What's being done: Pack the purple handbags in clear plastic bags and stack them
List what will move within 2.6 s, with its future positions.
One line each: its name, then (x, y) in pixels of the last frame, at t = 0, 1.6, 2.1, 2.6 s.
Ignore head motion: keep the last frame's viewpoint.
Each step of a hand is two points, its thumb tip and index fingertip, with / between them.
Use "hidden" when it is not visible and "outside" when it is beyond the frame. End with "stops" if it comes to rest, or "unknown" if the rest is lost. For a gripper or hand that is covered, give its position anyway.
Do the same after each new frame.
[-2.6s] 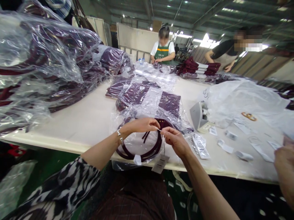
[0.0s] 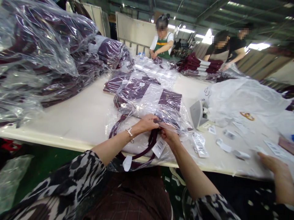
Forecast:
white paper hang tag: (159, 147) (168, 135) (168, 131) (157, 119)
left hand: (157, 126)/(159, 125) (159, 117)/(159, 119) (158, 121)/(159, 117) (159, 114)/(157, 109)

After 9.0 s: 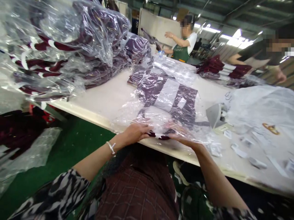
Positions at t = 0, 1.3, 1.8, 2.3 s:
left hand: (148, 135)/(152, 128) (157, 137)/(157, 136) (120, 141)/(115, 128) (110, 113)/(108, 111)
right hand: (165, 136)/(163, 130) (156, 119)/(154, 122) (181, 141)/(185, 132) (182, 136)/(178, 127)

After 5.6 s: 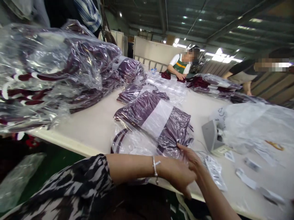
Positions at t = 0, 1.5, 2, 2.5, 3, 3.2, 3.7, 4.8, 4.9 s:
purple handbag in clear plastic bag: (154, 127) (157, 134) (156, 130) (155, 129) (157, 128) (159, 128) (162, 126) (159, 127) (162, 128)
right hand: (176, 144)/(175, 143) (210, 212)/(216, 208) (120, 152)/(125, 138) (104, 156)/(113, 138) (114, 146)/(110, 145) (132, 134)/(131, 135) (152, 129)/(152, 130) (235, 147)/(234, 147) (233, 145)/(231, 147)

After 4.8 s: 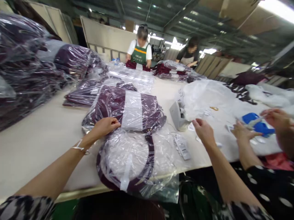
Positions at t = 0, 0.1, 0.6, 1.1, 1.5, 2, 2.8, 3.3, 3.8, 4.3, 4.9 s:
purple handbag in clear plastic bag: (130, 125) (132, 124) (132, 124) (133, 125) (129, 121) (130, 122) (133, 124) (122, 120) (123, 125) (119, 127) (122, 121)
left hand: (121, 124)/(119, 127) (122, 125)/(118, 127) (124, 126)/(118, 128) (123, 126)/(119, 128) (123, 126)/(120, 127) (122, 126)/(119, 124) (101, 114)/(94, 113) unknown
right hand: (195, 121)/(194, 121) (193, 120)/(192, 122) (192, 116)/(193, 117) (183, 130)/(187, 132) (123, 127)/(130, 131) (130, 129)/(140, 130) (159, 118)/(162, 115) (155, 120)/(157, 116) (157, 179)/(149, 168) (131, 150)/(131, 155) (121, 136)/(127, 138)

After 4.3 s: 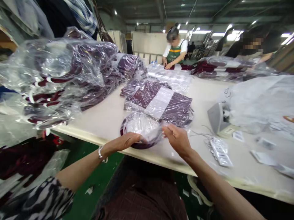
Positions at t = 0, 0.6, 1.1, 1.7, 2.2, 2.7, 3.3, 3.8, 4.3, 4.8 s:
purple handbag in clear plastic bag: (156, 110) (156, 109) (152, 110) (150, 113) (154, 113) (147, 111) (153, 109) (153, 108) (153, 108) (155, 109)
right hand: (163, 128)/(162, 133) (154, 120)/(158, 124) (160, 135)/(152, 134) (170, 164)/(159, 160) (168, 170)/(159, 166) (167, 160)/(159, 158) (149, 115)/(151, 116) (148, 116)/(152, 116) (149, 116)/(152, 116) (158, 121)/(158, 119)

